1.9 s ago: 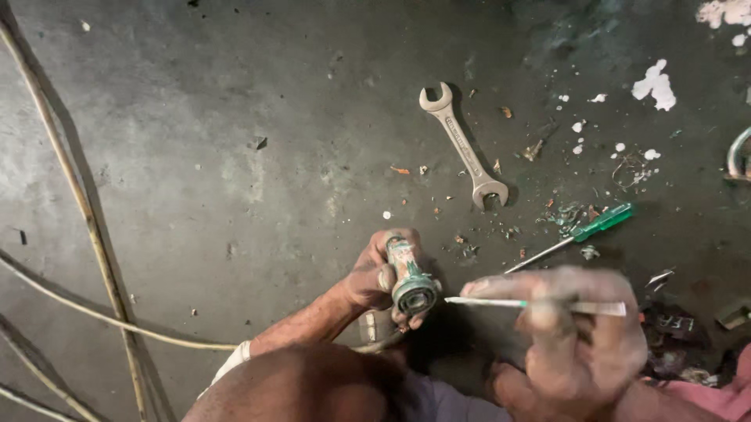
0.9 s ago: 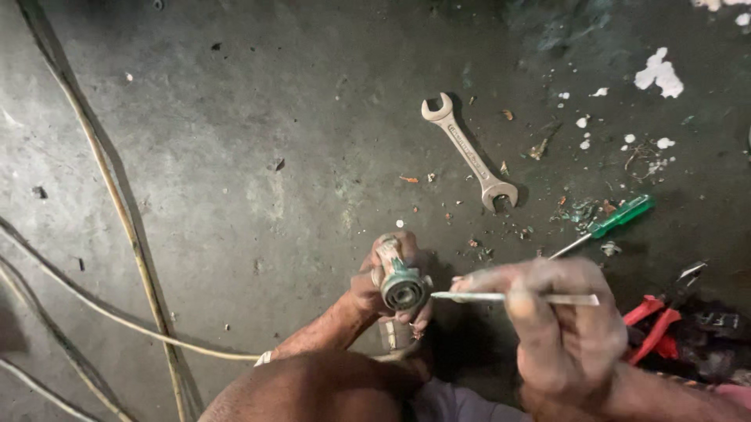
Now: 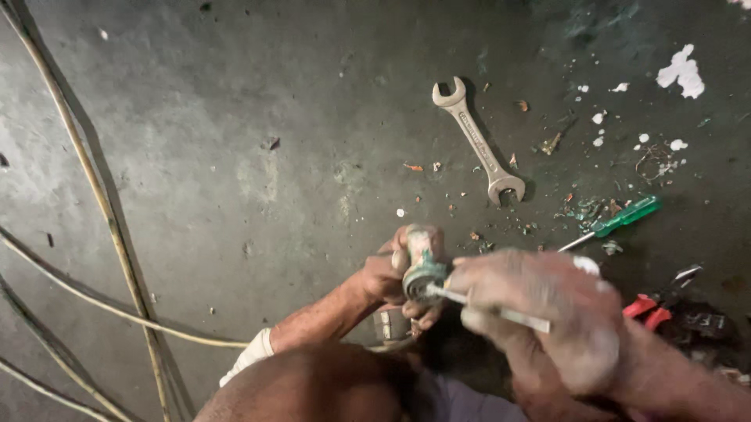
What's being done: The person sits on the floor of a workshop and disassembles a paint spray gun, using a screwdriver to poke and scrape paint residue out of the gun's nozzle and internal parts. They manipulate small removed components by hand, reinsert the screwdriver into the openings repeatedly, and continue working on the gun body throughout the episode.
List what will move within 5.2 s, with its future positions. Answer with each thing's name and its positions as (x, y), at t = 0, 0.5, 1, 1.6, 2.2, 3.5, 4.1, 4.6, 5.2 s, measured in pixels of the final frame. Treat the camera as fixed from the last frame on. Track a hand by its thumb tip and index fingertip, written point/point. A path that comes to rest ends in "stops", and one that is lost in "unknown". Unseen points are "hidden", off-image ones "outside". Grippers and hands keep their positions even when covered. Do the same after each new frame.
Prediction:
paint-stained spray gun with air hose: (422, 267) (449, 248) (451, 229) (449, 242) (453, 232) (470, 244) (461, 209) (532, 264) (331, 358)
thin pointed metal pick: (489, 308) (527, 303) (476, 280) (520, 250) (497, 278) (589, 249) (705, 333) outside (673, 310)
left hand: (397, 259)/(429, 265) (417, 240)/(453, 244) (419, 226)/(458, 228) (421, 233)/(457, 249) (425, 228)/(457, 246) (448, 258)/(445, 244) (447, 232)/(432, 216) (480, 300)/(490, 266) (475, 402)/(484, 368)
right hand: (472, 312)/(478, 302) (492, 336)/(538, 293) (472, 283)/(481, 276) (509, 251)/(508, 242) (483, 279)/(499, 263) (652, 222)/(621, 218) (707, 330)/(700, 313) outside (678, 288)/(628, 271)

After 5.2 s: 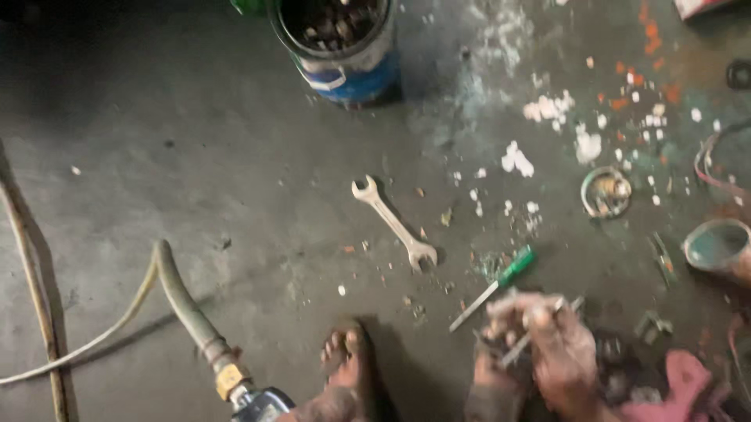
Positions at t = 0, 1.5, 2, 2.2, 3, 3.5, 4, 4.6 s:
paint-stained spray gun with air hose: (261, 407) (462, 313) (434, 312) (437, 317) (470, 327) (457, 338) (467, 333) (453, 342)
thin pointed metal pick: (540, 332) (494, 310) (446, 286) (465, 301) (477, 311) (465, 322) (449, 330) (477, 367)
left hand: outside/(387, 394) (437, 295)/(464, 295) (412, 293)/(458, 296) (415, 297)/(462, 300) (452, 357)/(479, 308) (437, 365)/(471, 332) (447, 362)/(470, 325) (427, 363)/(457, 326)
right hand: (535, 313)/(507, 308) (485, 303)/(472, 292) (435, 302)/(429, 268) (456, 315)/(448, 287) (458, 313)/(460, 305) (444, 337)/(454, 306) (432, 331)/(430, 320) (460, 364)/(461, 351)

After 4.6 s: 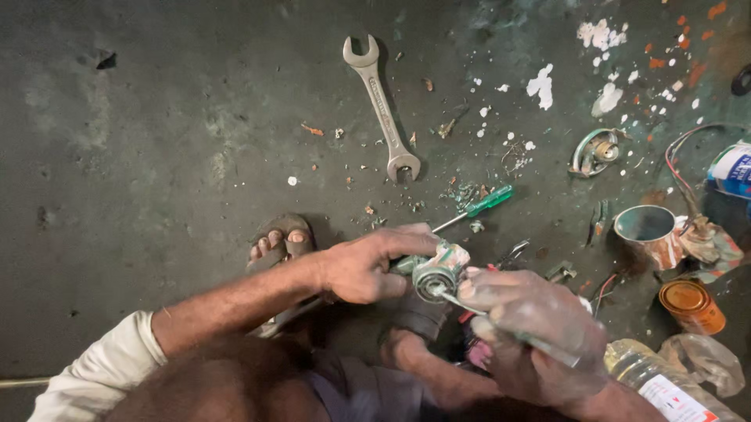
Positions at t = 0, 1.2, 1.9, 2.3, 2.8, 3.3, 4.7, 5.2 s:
paint-stained spray gun with air hose: (438, 274) (419, 251) (380, 239) (400, 235) (389, 234) (397, 243) (468, 235) (462, 272)
thin pointed metal pick: (509, 328) (473, 319) (519, 330) (474, 321) (489, 333) (546, 290) (491, 237) (521, 175)
left hand: (402, 290)/(448, 259) (401, 259)/(425, 236) (385, 242)/(394, 224) (393, 237)/(406, 213) (385, 233)/(395, 214) (396, 239)/(406, 220) (447, 260)/(463, 252) (440, 280)/(464, 272)
right hand: (480, 315)/(498, 309) (431, 335)/(489, 324) (461, 339)/(528, 317) (446, 294)/(475, 295) (457, 311)/(493, 317) (526, 283)/(542, 268) (470, 237)/(478, 216) (508, 194)/(509, 195)

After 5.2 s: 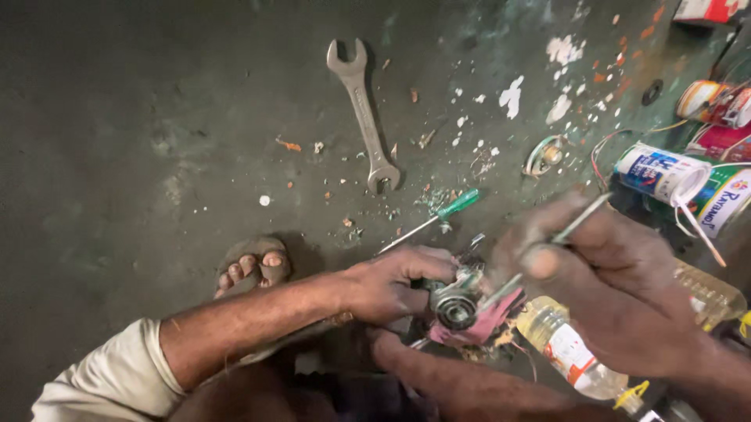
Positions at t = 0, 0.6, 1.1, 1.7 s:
paint-stained spray gun with air hose: (456, 300) (470, 273) (481, 274) (478, 299)
thin pointed metal pick: (546, 251) (565, 314) (548, 314) (592, 325)
left hand: (435, 307)/(460, 301) (442, 281)/(460, 271) (446, 287)/(460, 278) (448, 309)/(462, 295)
right hand: (536, 270)/(531, 265) (547, 313)/(547, 305) (522, 309)/(524, 303) (601, 310)/(586, 301)

